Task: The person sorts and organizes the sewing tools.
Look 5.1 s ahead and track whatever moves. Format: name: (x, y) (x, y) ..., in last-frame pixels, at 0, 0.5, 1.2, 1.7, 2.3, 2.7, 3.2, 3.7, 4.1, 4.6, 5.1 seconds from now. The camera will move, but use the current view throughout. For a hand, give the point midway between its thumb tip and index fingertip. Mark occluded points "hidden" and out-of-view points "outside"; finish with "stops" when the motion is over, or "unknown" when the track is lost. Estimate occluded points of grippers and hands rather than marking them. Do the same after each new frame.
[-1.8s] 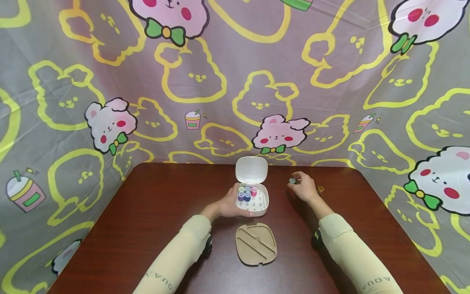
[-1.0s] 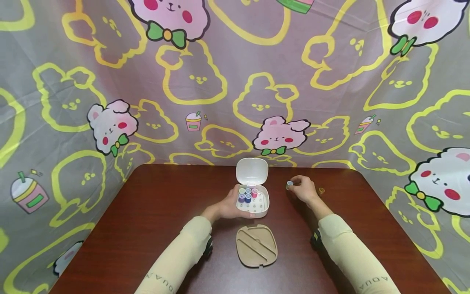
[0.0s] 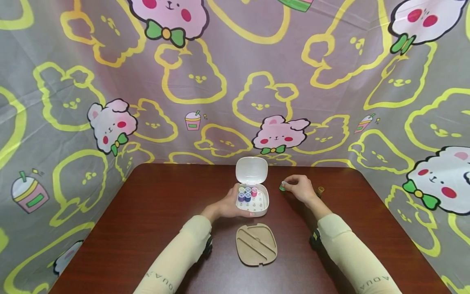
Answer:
green thread spool: (283, 186) (279, 185) (273, 185) (269, 186) (266, 185) (264, 186) (262, 187) (260, 189) (259, 190) (257, 194) (257, 195)
right hand: (283, 184) (279, 183) (273, 184) (269, 184) (265, 184) (264, 184) (263, 184) (260, 187) (258, 189) (256, 191) (256, 194)

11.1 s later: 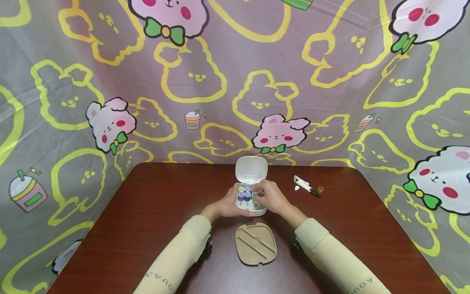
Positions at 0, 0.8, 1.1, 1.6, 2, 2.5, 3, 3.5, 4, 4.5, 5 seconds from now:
right hand: (254, 196) (253, 196) (253, 195) (254, 195) (257, 193) (258, 193) (262, 195) (269, 194) (275, 193) (282, 191) (288, 189)

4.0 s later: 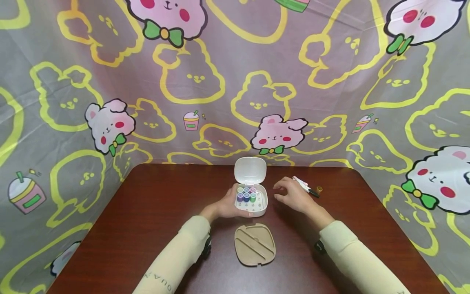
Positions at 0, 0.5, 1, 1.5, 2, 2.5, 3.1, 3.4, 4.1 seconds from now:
right hand: (274, 193) (281, 191) (286, 189) (290, 189) (293, 189) (298, 188) stops

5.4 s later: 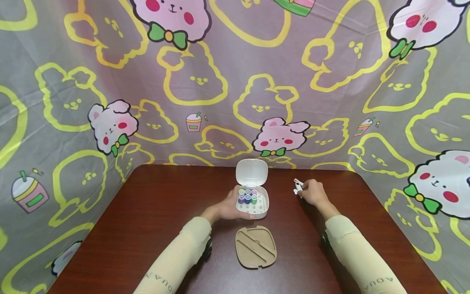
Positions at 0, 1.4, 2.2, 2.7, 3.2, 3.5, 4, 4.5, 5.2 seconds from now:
right hand: (301, 192) (300, 194) (300, 194) (300, 194) (300, 194) (300, 194) (297, 193) (286, 194) (274, 203)

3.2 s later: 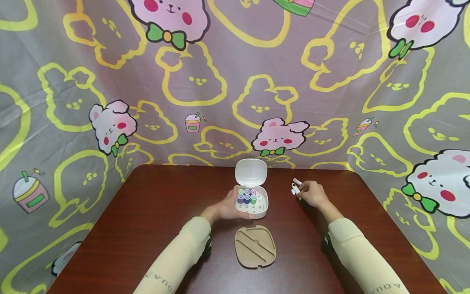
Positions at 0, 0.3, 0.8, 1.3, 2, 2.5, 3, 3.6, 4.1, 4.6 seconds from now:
right hand: (299, 193) (299, 193) (296, 192) (286, 193) (274, 203) (266, 213) (259, 226) (253, 243) stops

